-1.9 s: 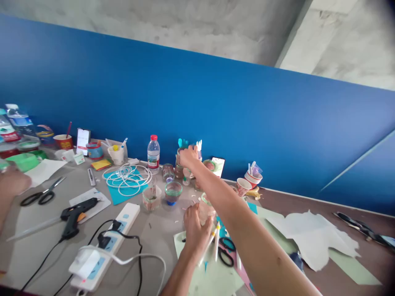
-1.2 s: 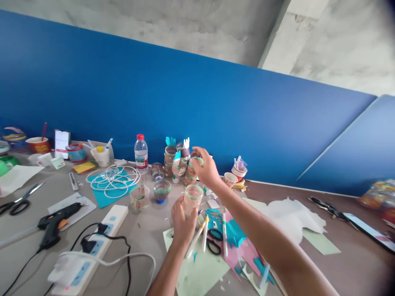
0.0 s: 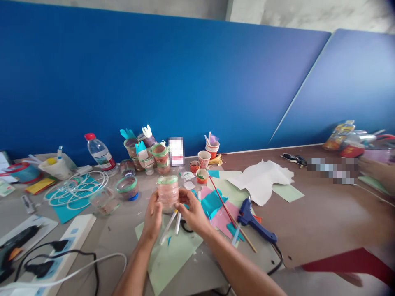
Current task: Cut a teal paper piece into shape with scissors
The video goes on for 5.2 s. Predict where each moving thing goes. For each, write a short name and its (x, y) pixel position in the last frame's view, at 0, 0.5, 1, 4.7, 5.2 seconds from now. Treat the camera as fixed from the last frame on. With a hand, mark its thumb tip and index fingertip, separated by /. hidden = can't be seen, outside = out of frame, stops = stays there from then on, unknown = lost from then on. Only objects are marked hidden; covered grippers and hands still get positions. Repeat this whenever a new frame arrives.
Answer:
clear plastic jar with pink bands and green rim: (168, 193) (169, 197) (155, 188) (157, 203) (157, 203)
reddish-brown banded cup with green rim: (161, 155) (161, 155) (161, 155) (146, 148) (144, 149)
clear cup with pale green trim: (164, 169) (164, 169) (164, 169) (164, 169) (167, 185)
left hand: (160, 200)/(166, 191) (156, 199)/(161, 188) (157, 193)/(152, 188) (148, 196)/(145, 191) (148, 196)/(145, 190)
right hand: (174, 204)/(176, 193) (175, 209)/(175, 197) (198, 187)/(196, 184) (145, 157)/(157, 142) (164, 182)/(165, 177)

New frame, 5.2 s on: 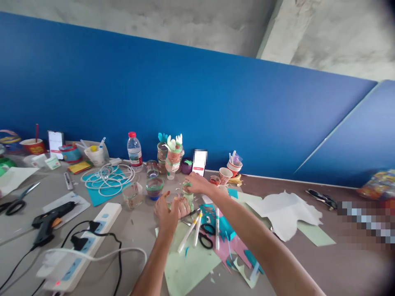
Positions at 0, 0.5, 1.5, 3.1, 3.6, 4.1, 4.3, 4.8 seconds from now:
clear cup with pale green trim: (188, 192) (187, 173) (183, 168) (183, 168) (183, 168) (183, 168) (183, 168) hidden
clear bottle piece with purple top: (152, 169) (152, 169) (152, 169) (152, 169) (150, 169) (150, 169) (151, 168) (154, 160)
right hand: (186, 189)/(187, 184) (188, 167)/(190, 165) unknown

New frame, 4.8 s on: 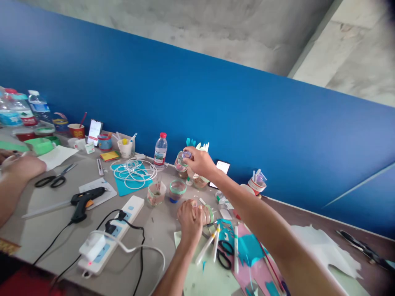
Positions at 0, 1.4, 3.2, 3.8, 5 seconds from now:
clear plastic jar with pink bands and green rim: (202, 213) (201, 210) (231, 231) (213, 211) (205, 206)
clear bottle piece with purple top: (183, 162) (194, 182) stops
cut bottle top with green cap: hidden hidden (245, 205) (245, 205) (228, 199)
left hand: (197, 206)/(196, 202) (196, 206)/(195, 201) (222, 224)/(219, 214) (217, 216)/(210, 201) (212, 213)/(203, 197)
right hand: (185, 159)/(183, 151) (212, 177)/(210, 181) (244, 241)/(234, 220) (271, 227)/(263, 220) (223, 207)/(222, 204)

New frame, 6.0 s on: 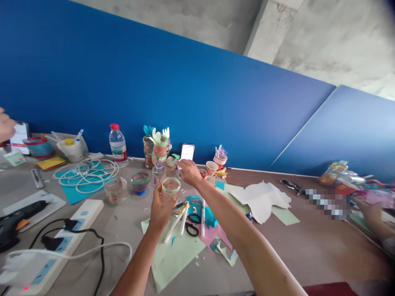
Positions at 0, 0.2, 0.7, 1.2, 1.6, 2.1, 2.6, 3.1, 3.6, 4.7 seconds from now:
clear plastic jar with pink bands and green rim: (170, 192) (170, 191) (170, 191) (170, 190) (167, 189) (158, 188) (159, 188) (156, 188) (149, 187) hidden
pair of white markers with yellow tips: (179, 223) (179, 223) (179, 223) (179, 223) (179, 223) (179, 223) (178, 226) (182, 210) (168, 198) hidden
left hand: (177, 195)/(167, 182) (176, 195)/(165, 182) (177, 196)/(169, 183) (176, 195)/(168, 183) (172, 192)/(164, 183) (162, 190)/(154, 186) (163, 190)/(154, 185) (160, 189)/(151, 183) (156, 188)/(144, 185) unknown
right hand: (182, 169)/(175, 164) (193, 169)/(189, 157) (196, 208)/(188, 210) (213, 196)/(205, 194) (209, 198)/(203, 198) (213, 198)/(207, 196) (186, 222)/(179, 222) (182, 208)/(180, 210) (174, 201)/(171, 198) (212, 229)/(209, 233)

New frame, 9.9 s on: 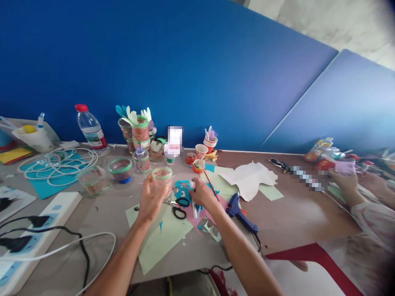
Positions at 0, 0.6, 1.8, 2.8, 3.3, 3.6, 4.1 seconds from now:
clear plastic jar with pink bands and green rim: (162, 182) (168, 184) (162, 180) (166, 185) (166, 186) (167, 186) (171, 184)
white marker with green markings: (194, 206) (201, 192) (197, 198) stops
left hand: (167, 186)/(159, 174) (171, 189)/(163, 175) (165, 184)/(152, 170) (169, 188)/(156, 174) unknown
right hand: (192, 190)/(190, 181) (202, 181)/(199, 179) (194, 184)/(193, 180) (205, 193)/(197, 185) (205, 189)/(199, 184) (191, 189)/(185, 180) (187, 192)/(184, 194)

